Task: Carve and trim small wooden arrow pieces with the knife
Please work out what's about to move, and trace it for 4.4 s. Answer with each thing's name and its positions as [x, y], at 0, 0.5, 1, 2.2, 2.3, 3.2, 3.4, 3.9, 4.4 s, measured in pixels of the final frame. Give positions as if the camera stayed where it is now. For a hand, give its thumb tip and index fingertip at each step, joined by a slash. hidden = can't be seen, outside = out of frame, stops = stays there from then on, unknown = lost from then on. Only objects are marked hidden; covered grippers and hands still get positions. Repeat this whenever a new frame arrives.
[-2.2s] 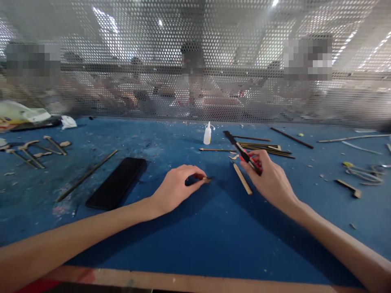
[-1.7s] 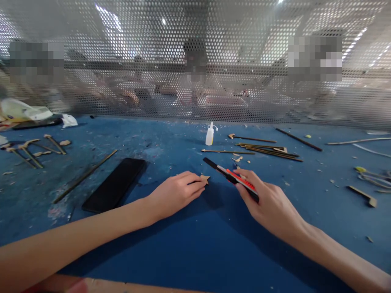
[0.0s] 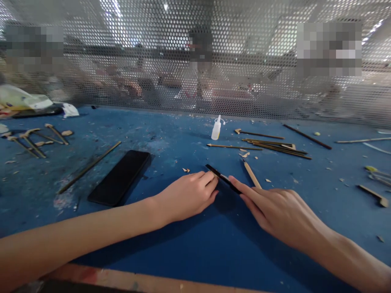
red and black utility knife: [230, 183] [230, 186] [231, 188] [229, 188] [228, 187] [211, 175] [211, 174] [212, 184] [211, 181]
left hand: [217, 193]/[218, 182] [213, 192]/[217, 186] [204, 187]/[216, 185] [212, 184]/[212, 185] [212, 183]/[211, 183] [203, 169]/[204, 171] [203, 172]/[201, 173] [204, 174]/[199, 173] [201, 168]/[199, 172]
right hand: [248, 197]/[231, 179] [248, 199]/[231, 180] [248, 203]/[232, 182] [243, 202]/[230, 182] [241, 201]/[229, 180] [222, 192]/[218, 169] [219, 193]/[216, 170] [221, 202]/[220, 177] [218, 197]/[218, 174]

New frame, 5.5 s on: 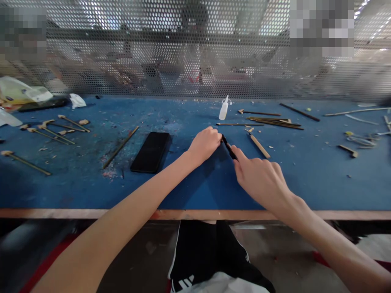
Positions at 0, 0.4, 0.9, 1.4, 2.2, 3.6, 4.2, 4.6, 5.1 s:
red and black utility knife: [230, 151] [230, 150] [231, 150] [227, 142] [230, 147] [228, 145] [229, 145] [268, 127] [283, 136]
wooden-handled carving tool: [259, 146] [259, 146] [259, 146] [259, 146] [259, 146] [259, 146] [259, 146] [259, 146] [256, 136]
left hand: [219, 139]/[217, 144] [219, 139]/[217, 144] [219, 139]/[217, 144] [219, 140]/[218, 144] [219, 140]/[217, 144] [220, 140]/[218, 144] [220, 140]/[220, 144] [222, 139]/[223, 142] [230, 139]/[225, 134]
right hand: [237, 162]/[235, 147] [236, 158]/[234, 145] [238, 159]/[236, 145] [234, 151]/[233, 139] [237, 155]/[235, 143] [237, 154]/[235, 141] [239, 155]/[236, 142] [276, 129]/[271, 122] [258, 139]/[247, 134]

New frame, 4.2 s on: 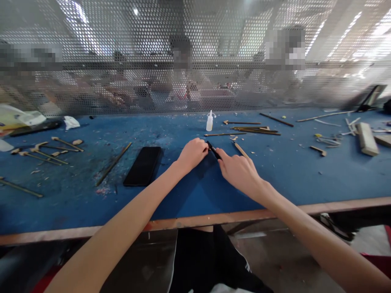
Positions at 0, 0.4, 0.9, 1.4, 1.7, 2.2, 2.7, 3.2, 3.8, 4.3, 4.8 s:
red and black utility knife: [216, 153] [248, 134] [262, 141] stops
wooden-handled carving tool: [241, 151] [241, 151] [238, 142] [234, 132] [234, 131] [232, 137] [228, 134] [231, 133] [229, 135] [227, 136] [231, 133]
small wooden arrowhead piece: hidden [208, 147] [211, 144] [217, 149] [216, 146] [217, 147] stops
left hand: [206, 149]/[206, 153] [208, 148]/[209, 150] [214, 148]/[210, 143] [216, 152]/[217, 147] [214, 149]/[217, 148] [217, 151]/[217, 149] [218, 151]/[217, 151] [220, 152]/[218, 151] stops
right hand: [221, 161]/[219, 149] [251, 137]/[247, 130] [238, 146]/[229, 142] [228, 128]/[225, 133] [225, 129]/[230, 137] [222, 136]/[226, 142] [217, 136]/[226, 141] [221, 133]/[228, 140] [219, 135]/[227, 142] [216, 138]/[224, 142] [221, 134]/[228, 140]

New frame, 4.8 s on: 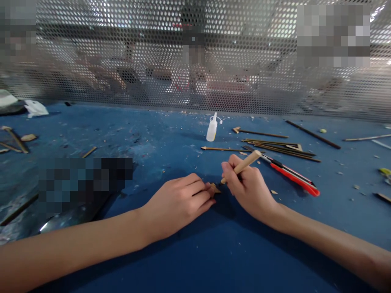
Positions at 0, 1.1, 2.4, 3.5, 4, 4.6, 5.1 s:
wooden-handled carving tool: [241, 166] [233, 162] [230, 174] [235, 167] [231, 168] [242, 165] [232, 169]
right hand: [221, 165]/[233, 179] [217, 159]/[225, 175] [208, 176]/[224, 185] [215, 166]/[227, 182] [211, 170]/[225, 183] [221, 163]/[228, 179] [212, 171]/[227, 185]

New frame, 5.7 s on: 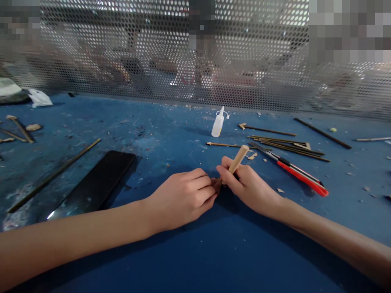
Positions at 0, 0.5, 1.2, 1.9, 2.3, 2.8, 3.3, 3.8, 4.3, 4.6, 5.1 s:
wooden-handled carving tool: [236, 162] [243, 157] [240, 161] [257, 155] [261, 168] [256, 189] [247, 184] [242, 184] [239, 183] [245, 179] [238, 180]
small wooden arrowhead piece: [218, 185] [220, 184] [220, 185] [220, 189] [214, 186] [208, 200] [210, 198] [208, 197] [208, 196] stops
left hand: [218, 195]/[218, 192] [219, 197]/[220, 191] [220, 197]/[220, 190] [219, 198]/[220, 185] [216, 191]/[214, 182] [206, 214]/[209, 197] [210, 214]/[209, 203] [207, 210]/[208, 201] [207, 209]/[209, 201] [207, 208]/[211, 202] [205, 207]/[212, 201]
right hand: [216, 169]/[227, 180] [224, 158]/[231, 174] [217, 165]/[233, 177] [237, 149]/[236, 166] [239, 157]/[237, 169] [229, 176]/[236, 191] [220, 175]/[229, 196] [218, 176]/[230, 196] [214, 177]/[227, 195] [218, 171]/[228, 190] [214, 174]/[227, 194]

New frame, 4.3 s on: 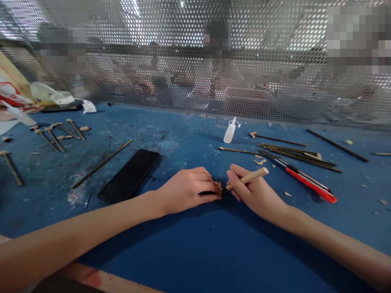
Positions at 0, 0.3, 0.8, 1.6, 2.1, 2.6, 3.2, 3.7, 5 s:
wooden-handled carving tool: [247, 178] [252, 175] [246, 176] [247, 176] [245, 196] [249, 170] [245, 170] [245, 181] [249, 173]
right hand: [226, 172]/[236, 188] [229, 168]/[237, 184] [226, 170]/[237, 187] [227, 170]/[236, 187] [221, 185]/[237, 196] [231, 163]/[236, 181] [227, 164]/[234, 182] [222, 175]/[236, 186] [230, 167]/[233, 182]

